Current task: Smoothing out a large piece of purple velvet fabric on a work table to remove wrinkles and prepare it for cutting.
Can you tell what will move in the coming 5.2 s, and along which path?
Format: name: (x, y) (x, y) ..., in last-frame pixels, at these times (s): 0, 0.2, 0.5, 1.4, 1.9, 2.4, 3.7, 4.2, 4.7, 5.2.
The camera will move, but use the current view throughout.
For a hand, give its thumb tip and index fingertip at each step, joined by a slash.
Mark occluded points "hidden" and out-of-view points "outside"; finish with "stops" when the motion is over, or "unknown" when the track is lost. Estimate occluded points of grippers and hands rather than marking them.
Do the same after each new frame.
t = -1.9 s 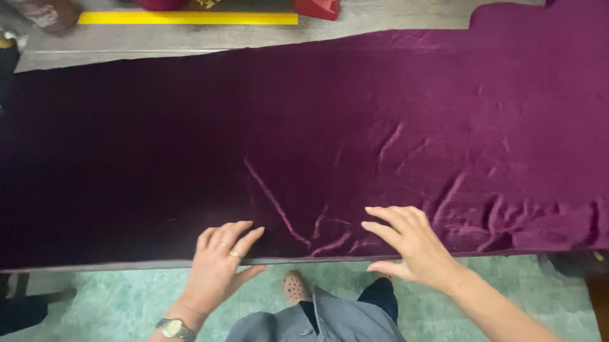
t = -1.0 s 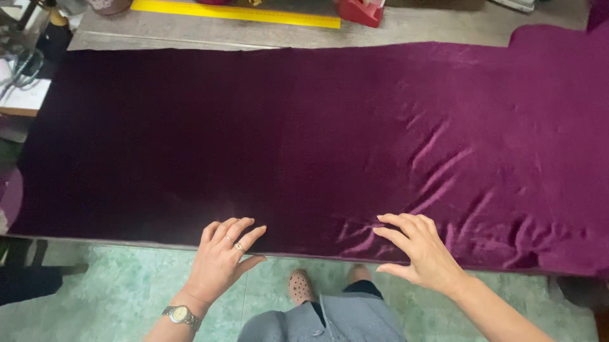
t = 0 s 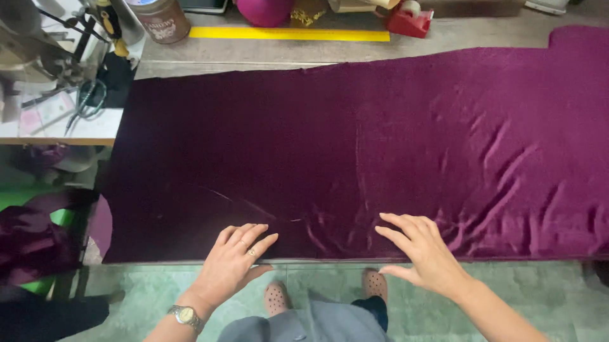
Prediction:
large purple velvet fabric: (400, 157) (390, 159) (384, 158) (344, 159) (327, 162) (311, 161) (378, 157) (398, 148) (403, 113) (369, 98)
left hand: (272, 267)/(275, 236) (270, 264)/(274, 235) (271, 263)/(273, 239) (213, 267)/(212, 227) (210, 268)/(209, 228) (118, 270)/(112, 251) (258, 233)/(256, 192) (301, 240)/(305, 224) (206, 131)/(199, 105) (205, 81)/(201, 78)
right hand: (381, 274)/(378, 229) (380, 269)/(378, 229) (380, 266)/(379, 231) (310, 268)/(304, 226) (304, 270)/(302, 227) (294, 269)/(290, 231) (357, 209)/(373, 180) (338, 211)/(351, 180) (391, 131)/(403, 108) (394, 81)/(403, 61)

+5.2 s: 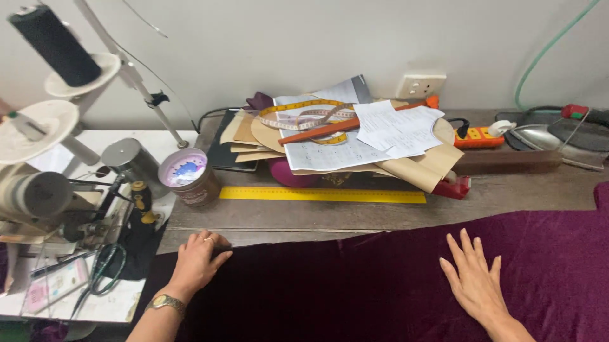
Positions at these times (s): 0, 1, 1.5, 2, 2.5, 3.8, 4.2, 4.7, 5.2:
large purple velvet fabric: (419, 290) (396, 292) (358, 301) (470, 310) (513, 318) outside outside outside outside
left hand: (231, 254)/(227, 248) (272, 320)/(271, 282) (176, 285)/(169, 254) (220, 286)/(214, 254) (241, 289)/(239, 255) outside outside outside outside
right hand: (443, 262)/(449, 236) (364, 276)/(366, 244) (355, 274)/(358, 243) (368, 265)/(378, 239) (384, 256)/(392, 231) outside/(562, 340) outside outside outside

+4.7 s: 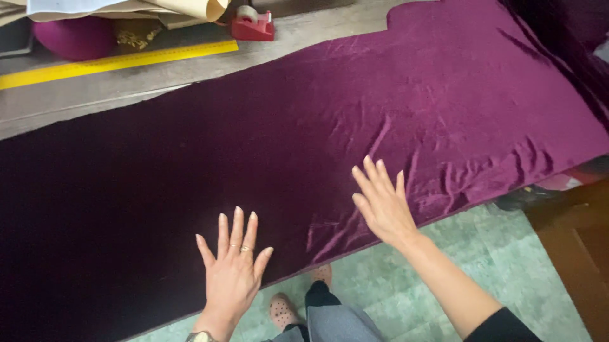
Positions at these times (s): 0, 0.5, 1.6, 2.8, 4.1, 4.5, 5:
large purple velvet fabric: (343, 152) (364, 139) (390, 120) (363, 99) (401, 113) (433, 107) (441, 113)
left hand: (271, 252)/(254, 216) (308, 226)/(295, 194) (354, 164)/(346, 132) (298, 79)/(293, 52) (318, 177)/(302, 157) (446, 176)/(433, 146) (458, 172)/(446, 144)
right hand: (356, 198)/(354, 169) (449, 160)/(451, 138) (444, 142)/(443, 119) (409, 141)/(415, 115) (429, 140)/(429, 114) (511, 135)/(508, 109) (536, 131)/(531, 107)

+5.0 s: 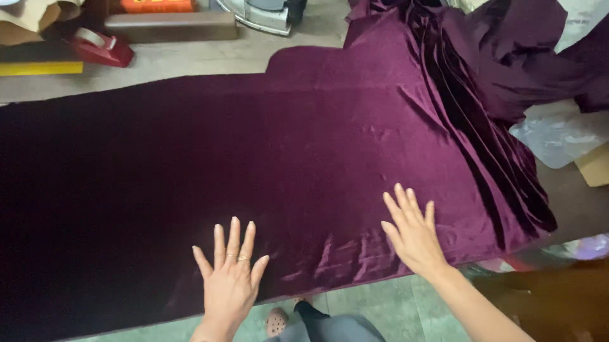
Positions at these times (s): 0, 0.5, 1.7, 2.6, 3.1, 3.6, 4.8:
large purple velvet fabric: (266, 185) (287, 193) (355, 177) (380, 161) (343, 141) (360, 134) (358, 86)
left hand: (267, 260)/(251, 226) (334, 254)/(322, 220) (363, 244)/(344, 216) (389, 227)/(374, 202) unknown
right hand: (384, 225)/(386, 194) (398, 230)/(397, 199) (491, 214)/(485, 188) (530, 163)/(535, 144) (506, 150)/(513, 135) (506, 125)/(503, 127) (394, 23)/(392, 12)

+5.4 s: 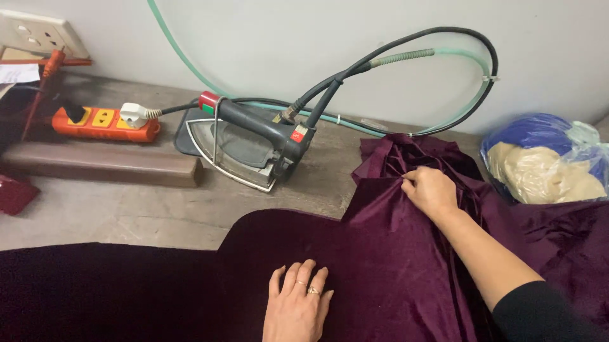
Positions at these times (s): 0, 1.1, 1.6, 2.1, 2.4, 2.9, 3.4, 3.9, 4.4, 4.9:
large purple velvet fabric: (343, 285) (305, 296) (301, 296) (314, 302) (318, 312) (324, 307) (323, 279) (326, 276) (325, 281) (325, 282)
left hand: (332, 291)/(325, 268) (254, 324)/(234, 276) (285, 300)/(265, 255) (291, 291)/(272, 248) (291, 292)/(275, 249) (291, 296)/(277, 251) (291, 290)/(273, 248) stops
right hand: (406, 182)/(403, 178) (352, 247)/(359, 218) (334, 274)/(336, 239) (364, 238)/(368, 211) (345, 299)/(347, 262) (387, 243)/(385, 218) (388, 161)/(377, 154) (430, 180)/(424, 177) (388, 167)/(389, 161) (378, 153)/(377, 153)

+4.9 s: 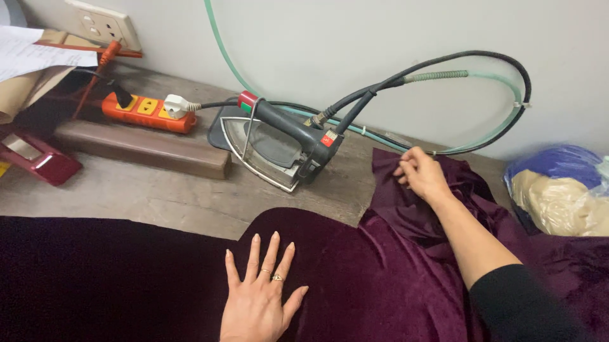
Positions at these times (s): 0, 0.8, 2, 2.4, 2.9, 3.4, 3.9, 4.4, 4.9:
large purple velvet fabric: (338, 285) (339, 293) (334, 288) (334, 290) (338, 297) (334, 308) (341, 307) (344, 307) (337, 311)
left hand: (307, 289)/(292, 244) (308, 291)/(293, 246) (304, 289)/(290, 244) (306, 289)/(291, 244) (310, 290)/(296, 245) (307, 291)/(297, 245) (352, 304)/(338, 256) (349, 295)/(339, 250) (355, 272)/(347, 234)
right hand: (402, 166)/(401, 166) (460, 205)/(457, 203) (385, 183)/(386, 182) (420, 188)/(415, 183) (454, 220)/(448, 218) (461, 250)/(450, 243) (421, 310)/(429, 281) (428, 306)/(433, 279) (429, 271)/(432, 249)

